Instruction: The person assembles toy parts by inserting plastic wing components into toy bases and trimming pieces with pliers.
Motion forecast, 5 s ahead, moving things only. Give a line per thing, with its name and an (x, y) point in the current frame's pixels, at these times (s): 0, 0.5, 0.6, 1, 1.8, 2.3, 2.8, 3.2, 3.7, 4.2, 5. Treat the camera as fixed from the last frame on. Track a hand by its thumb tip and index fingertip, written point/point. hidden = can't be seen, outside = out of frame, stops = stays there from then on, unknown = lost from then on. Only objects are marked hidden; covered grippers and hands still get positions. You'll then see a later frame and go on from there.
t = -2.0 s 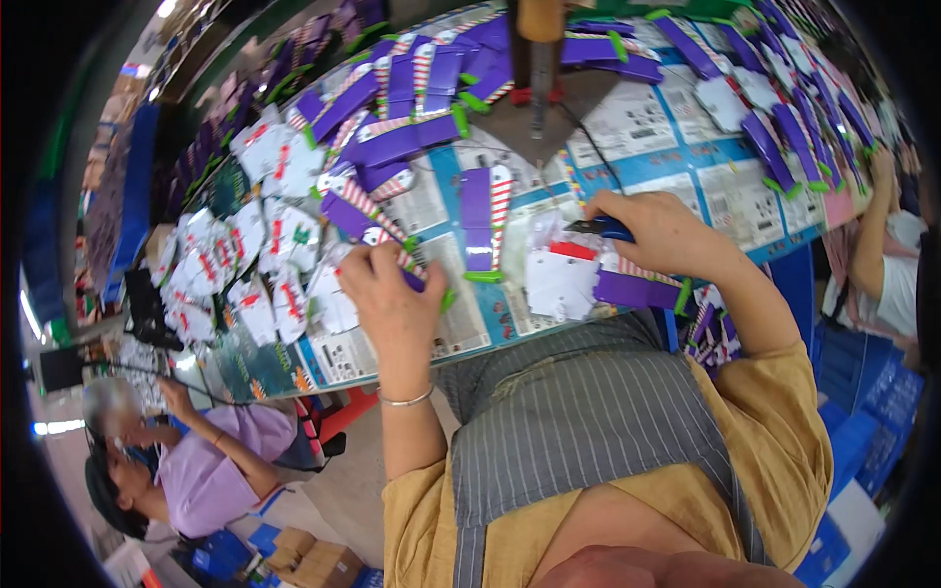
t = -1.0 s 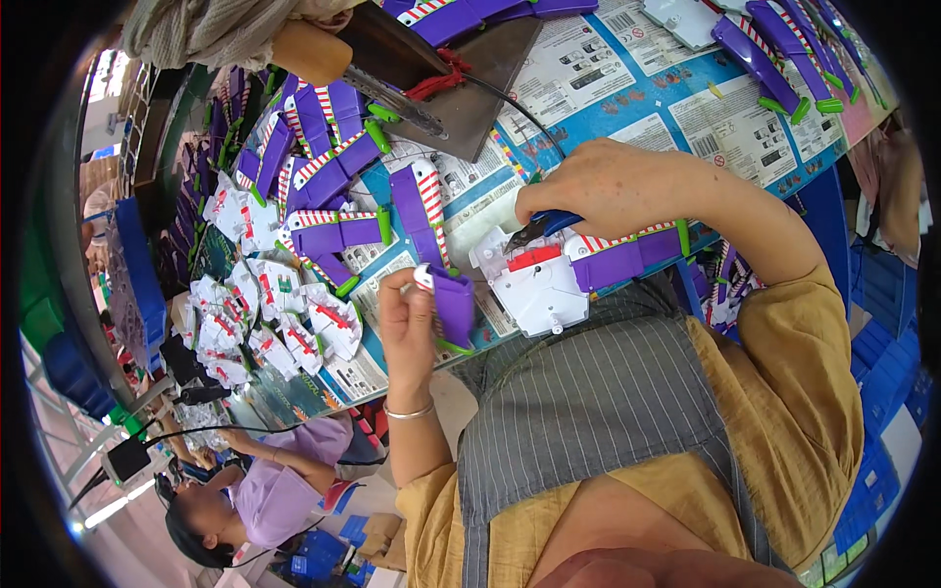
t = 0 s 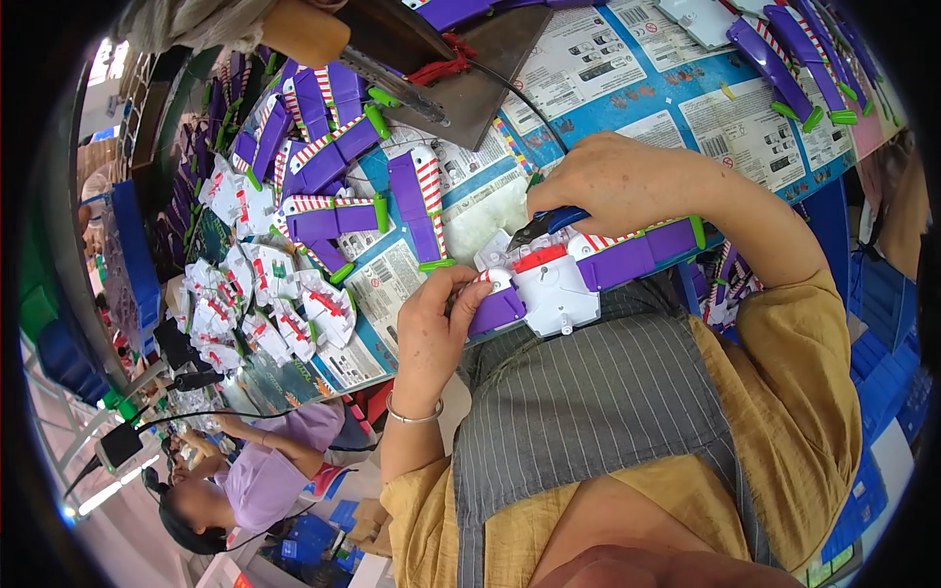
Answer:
blue-handled pliers: (545, 225) (560, 201) (542, 216) (514, 199) (529, 169) (499, 123) (504, 128) (505, 127) (505, 124) (534, 175) (560, 242)
white toy base with one wing attached: (553, 285) (512, 277) (508, 272) (516, 269) (502, 253) (457, 190) (458, 191) (457, 191) (457, 188) (504, 255) (551, 294)
purple striped toy wing: (493, 306) (412, 276) (417, 247) (423, 245) (411, 218) (381, 144) (374, 145) (373, 148) (373, 145) (418, 201) (441, 301)
left hand: (484, 287)/(470, 278) (458, 305)/(482, 270) (451, 261)/(477, 224) (468, 256)/(482, 222) (445, 227)/(466, 202) (393, 182)/(429, 149) (391, 185)/(426, 151) (388, 188)/(419, 154) (389, 186)/(419, 151) (445, 246)/(470, 211) (535, 319)/(510, 256)
right hand: (576, 228)/(549, 213) (561, 222)/(534, 197) (572, 219)/(546, 199) (564, 176)/(547, 167) (567, 163)/(548, 150) (546, 133)/(527, 117) (538, 143)/(520, 123) (534, 143)/(518, 123) (534, 143)/(518, 121) (569, 173)/(550, 161) (604, 232)/(595, 216)

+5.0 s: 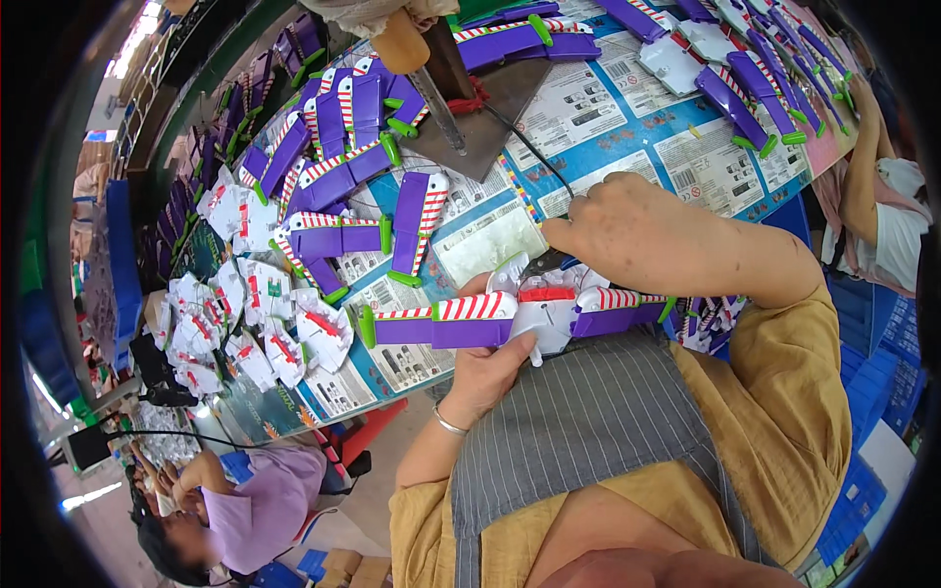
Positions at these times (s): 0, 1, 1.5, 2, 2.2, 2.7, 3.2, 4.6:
blue-handled pliers: (556, 260) (775, 94) (745, 118) (705, 149) (575, 300) (530, 328) (547, 247) (560, 259)
white toy base with one wing attached: (545, 312) (686, 103) hidden hidden hidden hidden hidden hidden
purple striped toy wing: (438, 323) (599, 3) hidden hidden hidden hidden hidden hidden
white toy base with red tab: (324, 331) (324, 331) (317, 328) (499, 283) (511, 278) (464, 279) (410, 288) (483, 287)
purple striped toy wing: (335, 237) (335, 237) (335, 237) (335, 237) (335, 237) (346, 253) (491, 302) (541, 271)
left hand: (529, 339)/(504, 282) (551, 326)/(539, 249) (338, 338)/(305, 318) (503, 314)/(507, 277) (504, 319)/(498, 260) (344, 259)/(297, 254) (507, 333)/(459, 283) (466, 300)/(415, 251)
right hand: (594, 250)/(587, 237) (748, 92)/(736, 71) (811, 38)/(816, 32) (687, 132)/(666, 115) (582, 290)/(549, 284) (535, 308)/(518, 313) (511, 294)/(499, 253) (573, 273)/(557, 270)

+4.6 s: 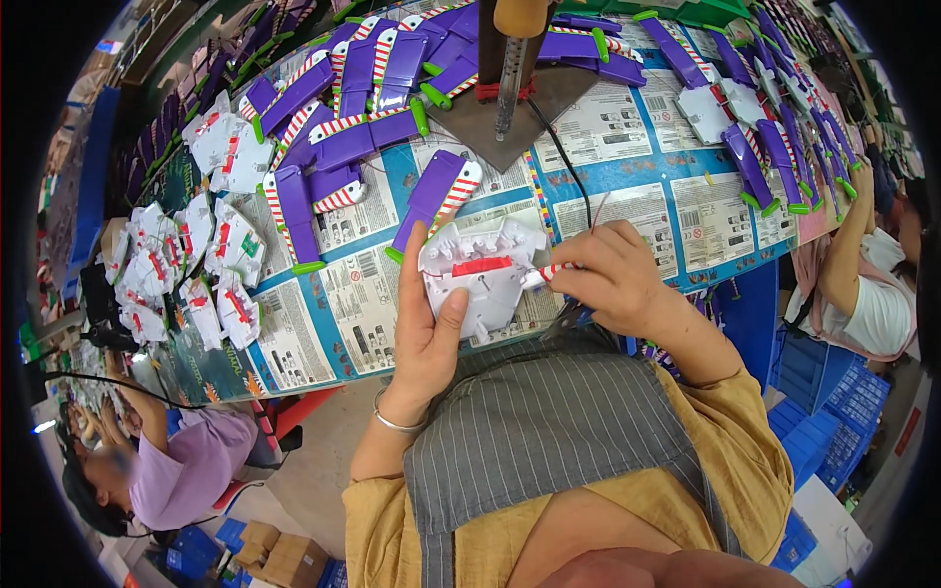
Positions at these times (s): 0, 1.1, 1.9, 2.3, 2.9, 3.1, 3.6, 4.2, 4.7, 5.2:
blue-handled pliers: (566, 268) (543, 226) (533, 221) (524, 202) (518, 154) (516, 155) (517, 157) (520, 157) (559, 269) (582, 288)
white toy base with red tab: (481, 279) (446, 257) (438, 253) (439, 234) (421, 167) (422, 168) (427, 173) (429, 178) (500, 315) (515, 313)
purple striped toy wing: (545, 275) (536, 285) (530, 280) (530, 273) (528, 215) (531, 212) (542, 210) (539, 211) (582, 327) (607, 303)
left hand: (465, 290)/(419, 227) (488, 288)/(463, 249) (481, 281)/(451, 247) (481, 261)/(444, 225) (463, 187)/(442, 159) (465, 186)/(444, 159) (479, 190)/(452, 162) (480, 200)/(453, 169) (478, 289)/(500, 273) (311, 195)/(262, 171)
right hand: (574, 283)/(563, 278) (573, 232)/(565, 210) (573, 223)/(564, 205) (572, 196)/(566, 188) (548, 165)/(540, 154) (532, 175)/(534, 150) (535, 175)/(535, 153) (537, 175)/(534, 155) (590, 261)/(586, 256) (591, 296)/(560, 237)

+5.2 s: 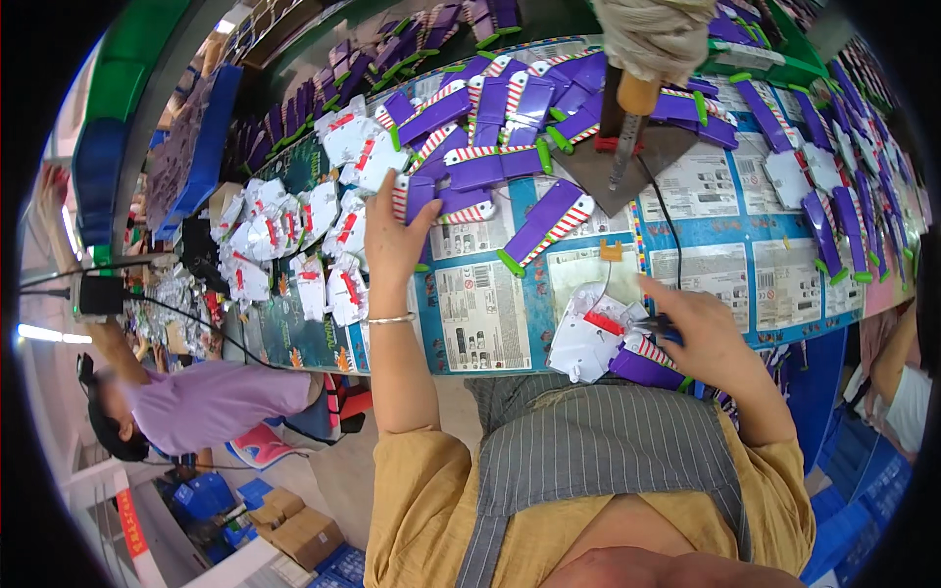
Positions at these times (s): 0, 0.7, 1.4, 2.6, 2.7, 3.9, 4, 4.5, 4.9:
blue-handled pliers: (660, 326) (629, 293) (622, 299) (631, 256) (631, 257) (621, 200) (620, 201) (621, 200) (629, 206)
white toy base with red tab: (593, 335) (593, 335) (593, 335) (605, 311) (605, 311) (571, 242) (569, 242) (568, 240) (585, 246)
purple striped toy wing: (647, 365) (647, 365) (647, 365) (672, 339) (672, 340) (652, 300) (652, 300) (650, 298) (661, 300)
purple striped toy wing: (418, 210) (537, 366) (542, 355) (532, 264) (533, 265) (527, 172) (526, 173) (522, 170) (533, 177)
left hand: (434, 206)/(391, 176) (519, 362)/(519, 344) (558, 342)/(549, 329) (576, 283)/(587, 268) (576, 284)/(587, 268) (540, 188)/(574, 189) (540, 192)/(573, 189) (539, 187)/(574, 186) (549, 200)/(579, 196)
right hand: (667, 335)/(647, 277) (647, 308)/(626, 287) (641, 311)/(622, 289) (667, 256)/(660, 245) (667, 256)/(660, 244) (645, 222)/(633, 204) (648, 223)/(632, 205) (637, 221)/(631, 201) (646, 223)/(635, 207)

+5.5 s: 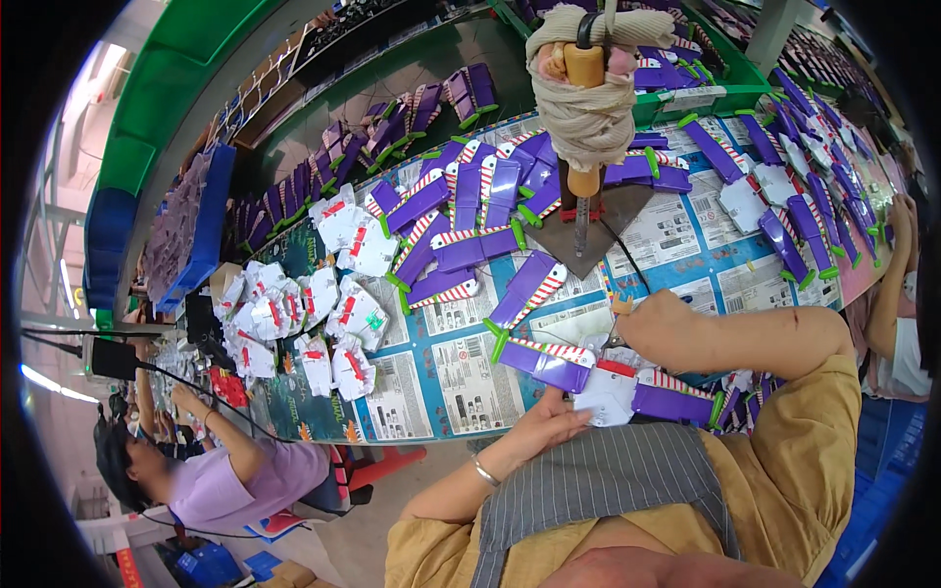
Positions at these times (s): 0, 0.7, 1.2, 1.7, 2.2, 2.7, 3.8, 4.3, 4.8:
blue-handled pliers: (617, 340) (617, 341) (651, 341) (875, 184) (871, 180) (548, 351) (655, 339) (656, 354) (638, 375)
white toy base with red tab: (609, 388) (595, 388) (584, 379) (824, 154) (817, 171) stops
purple striped toy wing: (676, 401) (661, 406) (646, 396) (845, 225) stops
purple striped toy wing: (543, 362) (520, 360) (506, 352) (810, 85) (799, 120) stops
white toy base with red tab: (351, 367) (351, 367) (351, 367) (351, 367) (348, 362) (395, 366) (558, 354) (567, 338) (558, 348)
purple striped toy wing: (526, 291) (526, 291) (526, 291) (526, 291) (526, 291) (523, 290) (626, 367) (625, 411) (629, 342)
left hand: (584, 408)/(595, 381) (580, 376)/(569, 344) (579, 364)/(570, 332) (606, 413)/(623, 365) (377, 340)/(349, 309) (394, 373)/(380, 358) (574, 385)/(550, 345) (582, 377)/(596, 343) (575, 358)/(519, 301)
right hand: (650, 345)/(648, 337) (642, 339)/(635, 327) (640, 351)/(633, 328) (860, 172)/(855, 166) (870, 181)/(873, 170) (567, 340)/(529, 318) (633, 350)/(640, 329) (641, 392)/(621, 379) (636, 370)/(626, 363)

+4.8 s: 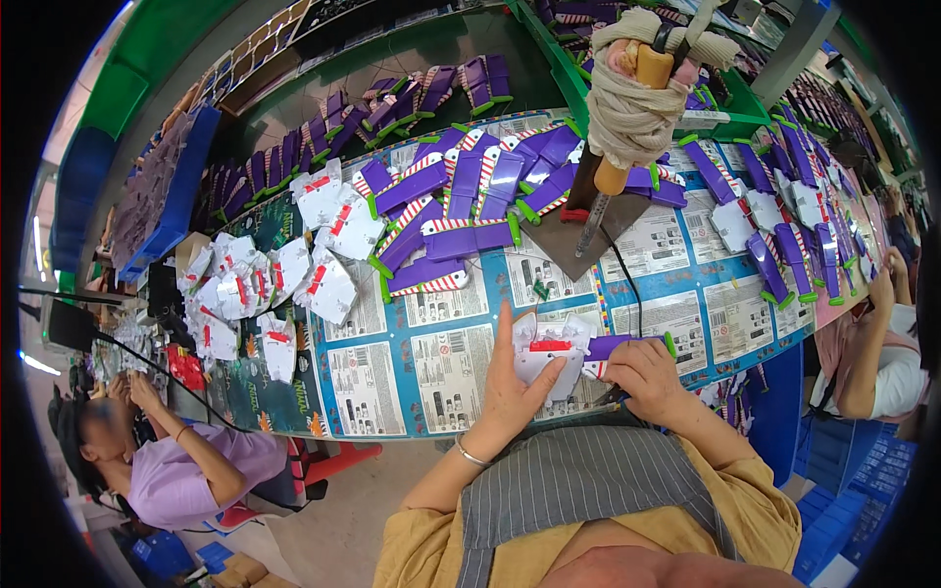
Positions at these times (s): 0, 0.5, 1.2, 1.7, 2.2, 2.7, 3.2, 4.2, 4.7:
blue-handled pliers: (623, 385) (628, 365) (614, 357) (596, 346) (587, 328) (580, 296) (577, 263) (584, 260) (607, 328)
white toy base with red tab: (548, 354) (551, 381) (546, 370) (523, 348) (524, 346) (524, 308) (525, 264) (536, 269) (569, 366)
purple striped toy wing: (620, 351) (603, 384) (596, 380) (580, 364) (592, 370) (584, 360) (585, 320) (602, 311) (629, 370)
left hand: (564, 365)/(511, 303) (555, 382)/(530, 323) (552, 369)/(519, 313) (557, 375)/(537, 343) (556, 373)/(534, 342) (546, 331)/(531, 307) (539, 293)/(526, 265) (563, 296)/(540, 269) (481, 375)/(502, 345)
right hand: (621, 379)/(612, 372) (611, 377)/(602, 359) (602, 375)/(585, 349) (611, 352)/(586, 322) (610, 336)/(613, 321) (605, 296)/(602, 288) (605, 274)/(599, 264) (605, 274)/(600, 259) (637, 322)/(636, 317)

